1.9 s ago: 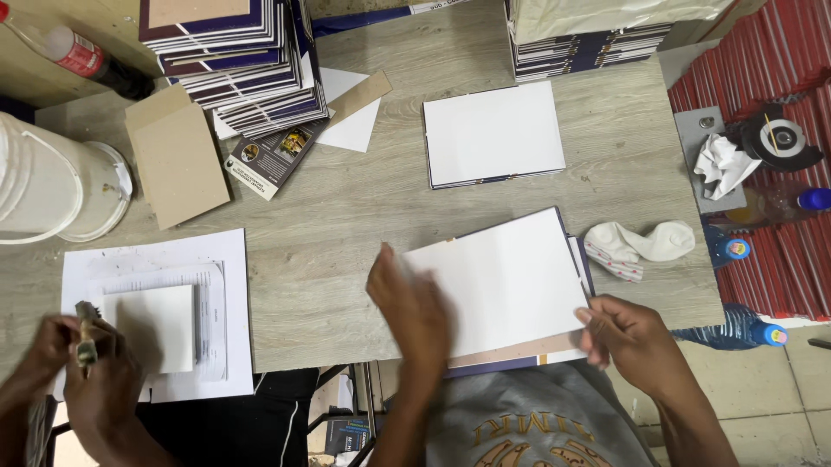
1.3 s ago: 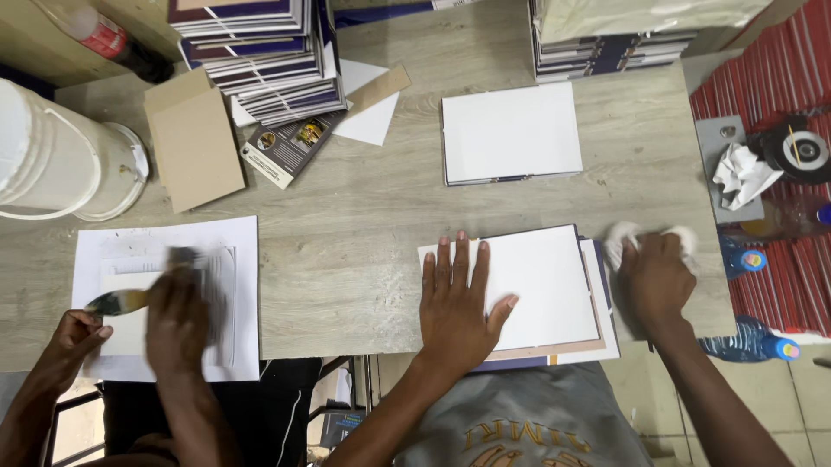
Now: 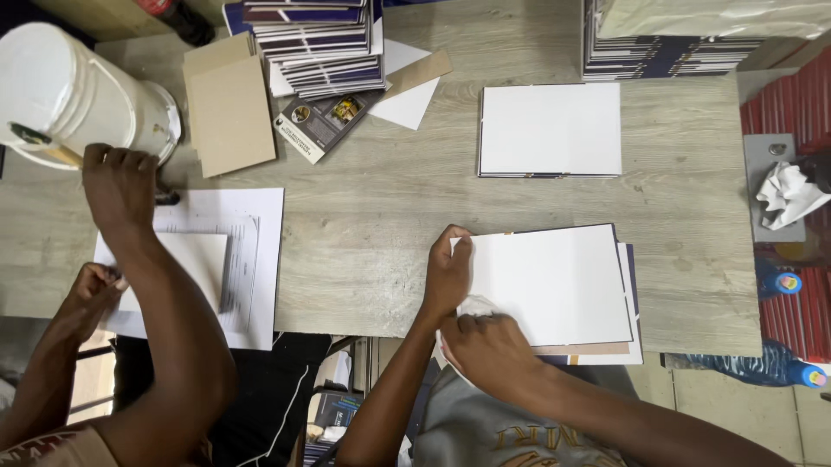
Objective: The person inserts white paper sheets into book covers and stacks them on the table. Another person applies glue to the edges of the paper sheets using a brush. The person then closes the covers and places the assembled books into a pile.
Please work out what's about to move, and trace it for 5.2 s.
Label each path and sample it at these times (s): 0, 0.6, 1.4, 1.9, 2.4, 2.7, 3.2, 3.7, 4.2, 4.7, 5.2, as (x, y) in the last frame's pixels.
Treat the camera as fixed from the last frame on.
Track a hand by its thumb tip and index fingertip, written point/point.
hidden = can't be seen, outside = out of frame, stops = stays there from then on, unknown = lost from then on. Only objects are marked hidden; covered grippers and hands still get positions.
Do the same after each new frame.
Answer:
white sock used as a wiping cloth: (470, 314) (504, 315) (589, 277) (648, 250) stops
navy book cover with white lining: (540, 287) (545, 287) (562, 273) (554, 119) (570, 126) (560, 112) (553, 124) (535, 138) stops
stack of lined book covers: (549, 131) (549, 131) (549, 131) (549, 131) (568, 128) (554, 106) (552, 118) (535, 143) stops
white paper sheet: hidden hidden hidden (324, 209) (324, 209) (324, 209) (324, 209) (324, 209) (321, 216) (475, 264) (550, 318)
left hand: (465, 241)/(476, 245) (464, 240)/(468, 251) (461, 232)/(465, 246) (487, 142)/(474, 122) (511, 126)/(511, 99) (490, 132)/(480, 87) (482, 139)/(478, 129) (485, 136)/(463, 113) (332, 194)/(323, 183) (436, 247)/(438, 242) (461, 296)/(450, 306)
right hand: (446, 333)/(461, 344) (491, 316)/(491, 322) (634, 237)/(625, 219) (600, 177)/(606, 161) (604, 143)/(621, 113) (591, 140)/(615, 93) (601, 146)/(615, 147) (583, 149)/(603, 124) (649, 161)/(648, 152) (524, 263)/(520, 233) (637, 314)/(638, 308)

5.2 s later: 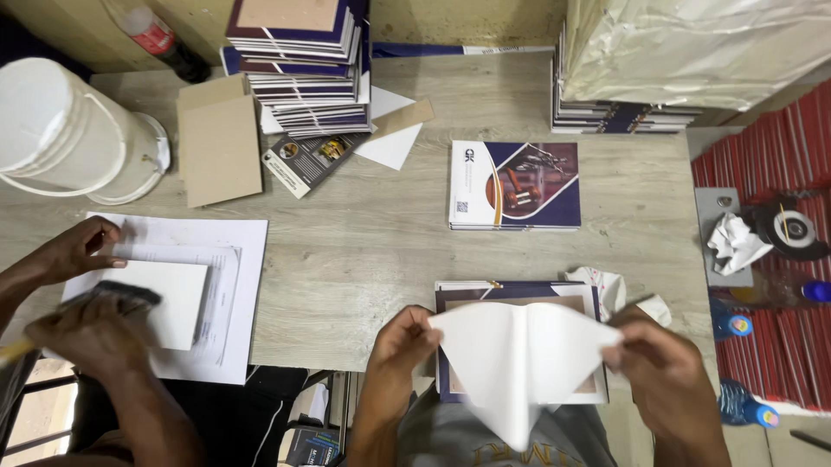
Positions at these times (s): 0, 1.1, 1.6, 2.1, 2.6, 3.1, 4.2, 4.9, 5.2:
white paper sheet: (522, 357) (522, 357) (527, 365) (530, 371) (522, 369) (519, 365) (524, 292) (527, 307) (518, 308)
navy book cover with cardboard inside: (519, 340) (519, 345) (521, 351) (525, 356) (519, 355) (517, 354) (522, 293) (525, 311) (515, 311)
left hand: (440, 334)/(428, 343) (444, 330)/(439, 331) (445, 324)/(437, 355) (446, 333)/(450, 322) (437, 326)/(445, 320) (437, 330)/(441, 317) (445, 328)/(461, 329) (505, 305)/(469, 253) (460, 272)/(422, 237)
right hand: (607, 352)/(608, 346) (578, 309)/(591, 288) (599, 312)/(602, 320) (605, 317)/(611, 330) (598, 317)/(602, 331) (605, 314)/(600, 314) (609, 328)/(593, 319) (596, 331)/(624, 298) (627, 293)/(640, 298)

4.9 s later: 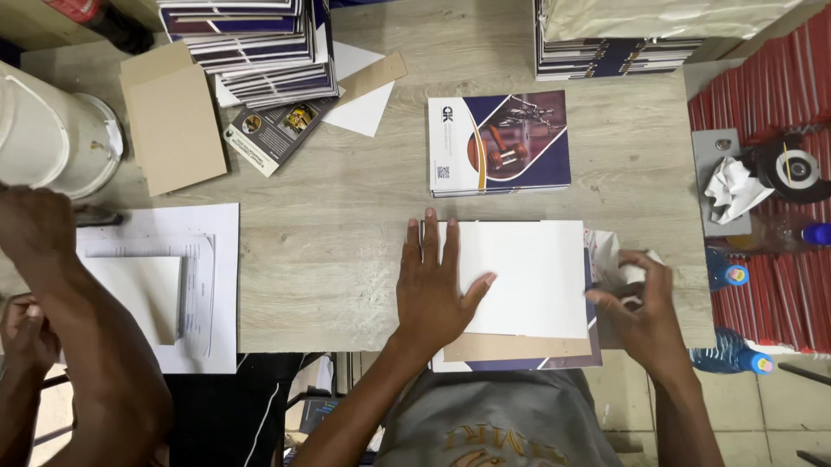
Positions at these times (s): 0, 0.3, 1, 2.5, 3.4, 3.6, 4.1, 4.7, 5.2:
white sock used as a wiping cloth: (621, 263) (613, 238) (533, 214) (629, 263) stops
stack of lined book covers: (499, 147) (499, 147) (499, 147) (499, 147) (499, 147) (523, 136) (512, 132) (504, 143) (497, 146)
white paper sheet: (514, 279) (505, 281) (500, 277) (502, 274) (508, 149) (521, 141) (513, 144) (504, 148) (497, 143)
navy book cover with cardboard inside: (514, 279) (505, 281) (500, 277) (502, 274) (506, 149) (521, 138) (513, 139) (504, 145) (496, 144)
left hand: (493, 275)/(452, 222) (442, 244)/(401, 208) (444, 227)/(455, 225) (422, 209)/(425, 239) (464, 129)/(443, 129) (465, 130)/(458, 105) (456, 156)/(437, 140) (448, 163)/(423, 142) (505, 151)/(490, 115)
right hand: (589, 293)/(618, 256) (621, 249)/(635, 254) (533, 234)/(545, 244) (648, 259)/(654, 236) (555, 146)/(561, 136) (569, 144)/(581, 108) (563, 147)/(578, 115) (558, 157)/(575, 144) (549, 153)/(569, 144)

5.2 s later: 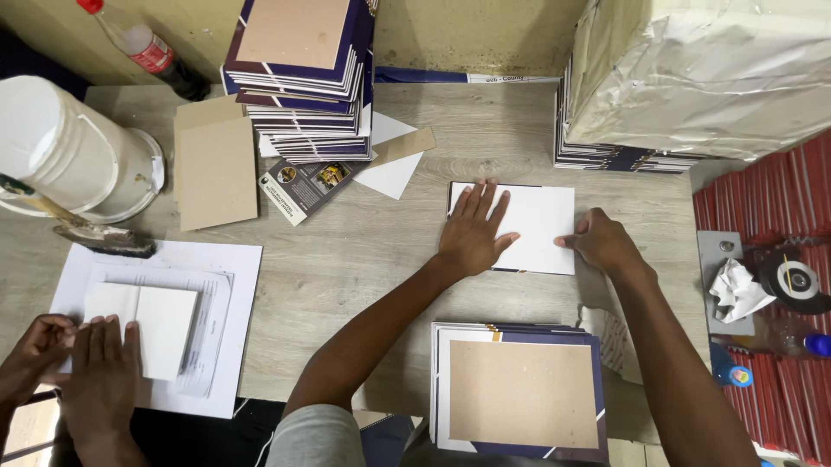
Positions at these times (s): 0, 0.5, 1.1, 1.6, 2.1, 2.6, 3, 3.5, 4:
stack of lined book covers: (512, 228) (507, 227) (509, 226) (515, 245) stops
white paper sheet: hidden hidden (290, 276) (304, 274) (294, 276) (436, 449) outside (519, 463) (527, 414)
left hand: (519, 233)/(507, 196) (508, 225)/(477, 192) (476, 206)/(447, 184) (314, 258)/(297, 240) (298, 247)/(297, 251) (405, 380)/(415, 376) outside (434, 394)/(429, 400) (453, 367)/(439, 337)
right hand: (560, 239)/(579, 231) (510, 220)/(521, 194) (555, 203)/(569, 182) unknown

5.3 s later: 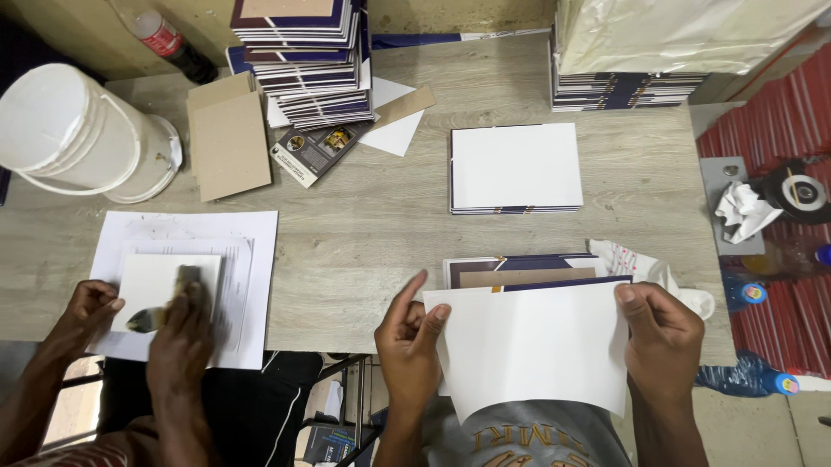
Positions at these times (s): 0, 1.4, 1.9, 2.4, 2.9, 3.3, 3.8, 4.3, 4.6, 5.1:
white paper sheet: (530, 346) (521, 351) (507, 344) (518, 277) (513, 284) (523, 299) (523, 299) (503, 269) (515, 269) (520, 273)
navy book cover with cardboard inside: (530, 335) (519, 341) (508, 336) (519, 276) (513, 281) (524, 298) (523, 296) (506, 267) (518, 267) (522, 270)
left hand: (443, 307)/(429, 278) (424, 313)/(434, 296) (410, 301)/(415, 285) (446, 319)/(444, 285) (439, 321)/(433, 284) (445, 325)/(442, 290) (445, 325)/(447, 291) (435, 310)/(430, 282) (445, 314)/(437, 285) (449, 317)/(437, 289)
right hand: (623, 287)/(619, 316) (629, 290)/(617, 321) (601, 304)/(588, 315) (615, 310)/(601, 335) (607, 314)/(598, 347) (601, 291)/(603, 303) (600, 275)/(631, 318) (593, 308)/(587, 339) (606, 307)/(601, 342) (610, 311)/(606, 345)

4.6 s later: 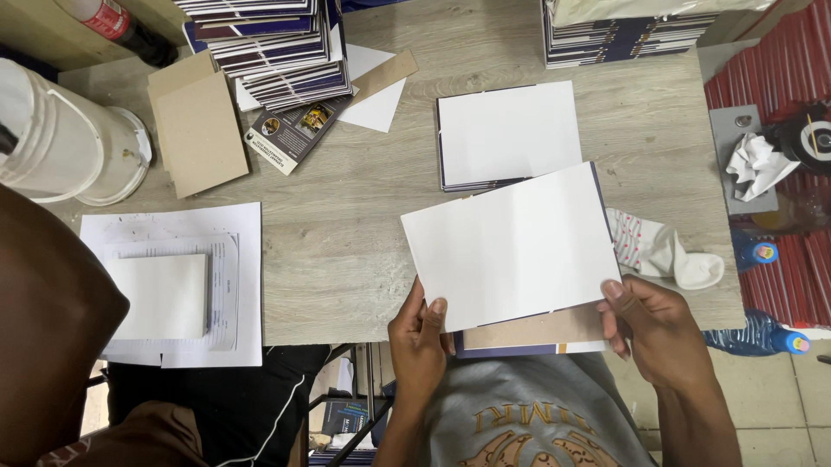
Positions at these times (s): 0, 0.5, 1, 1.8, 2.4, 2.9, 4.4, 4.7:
white sock used as a wiping cloth: (662, 252) (662, 252) (662, 252) (662, 252) (662, 252) (662, 252) (632, 229) (646, 201)
white paper sheet: (510, 248) (516, 251) (528, 250) (536, 255) (530, 309) (529, 308) (529, 288) (527, 294)
navy book cover with cardboard inside: (513, 248) (517, 250) (525, 249) (531, 254) (532, 305) (530, 304) (530, 288) (529, 293)
left hand: (439, 301)/(429, 269) (443, 303)/(430, 273) (456, 309)/(447, 273) (461, 314)/(447, 271) (444, 277)/(440, 304) (442, 276)/(427, 313) (502, 272)/(455, 227) (447, 258)/(437, 228)
right hand: (608, 282)/(603, 318) (613, 286)/(610, 321) (623, 281)/(618, 309) (628, 281)/(623, 310) (622, 256)/(627, 276) (631, 245)/(618, 264) (627, 235)/(646, 220) (613, 221)/(628, 231)

